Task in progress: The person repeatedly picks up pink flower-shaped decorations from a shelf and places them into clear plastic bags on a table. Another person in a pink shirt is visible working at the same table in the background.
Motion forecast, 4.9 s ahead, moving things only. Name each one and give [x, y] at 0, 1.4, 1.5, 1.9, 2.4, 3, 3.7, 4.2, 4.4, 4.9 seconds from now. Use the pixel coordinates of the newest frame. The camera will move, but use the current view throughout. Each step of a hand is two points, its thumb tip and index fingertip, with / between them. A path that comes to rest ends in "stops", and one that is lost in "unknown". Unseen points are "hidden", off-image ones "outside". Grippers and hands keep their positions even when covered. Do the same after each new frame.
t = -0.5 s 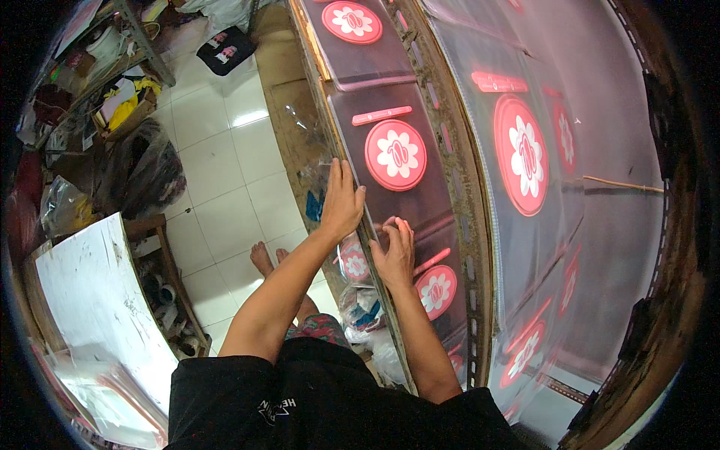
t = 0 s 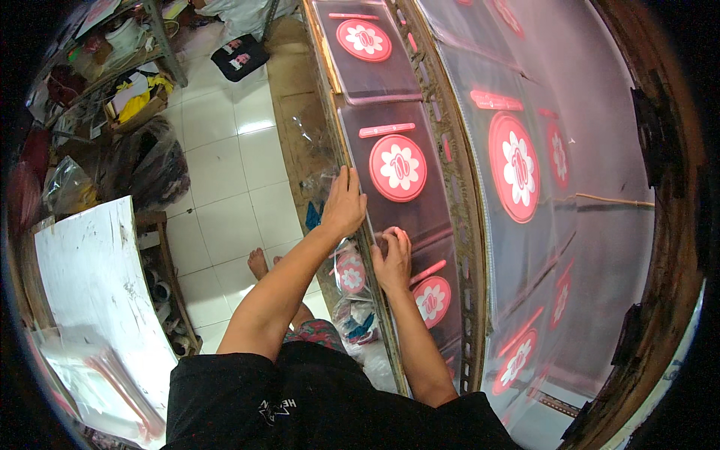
clear plastic bag with pink flower print: hidden hidden hidden hidden hidden hidden [171, 422] [304, 343] [395, 297] [496, 273]
left hand: [363, 195]/[351, 169] [216, 434]/[207, 423] [203, 443]/[192, 434] [210, 432]/[193, 433] [163, 446]/outside [93, 388]/[92, 386] [254, 438]/[258, 434] [218, 440]/[207, 432] [204, 429]/[188, 420] [212, 425]/[187, 417]
right hand: [375, 248]/[386, 235] [307, 351]/[308, 342] [303, 350]/[304, 341] [295, 346]/[295, 337] [312, 337]/[313, 329] [307, 355]/[308, 349] [234, 428]/[222, 409] [391, 360]/[398, 336] [454, 329]/[466, 308] [500, 316]/[509, 307]

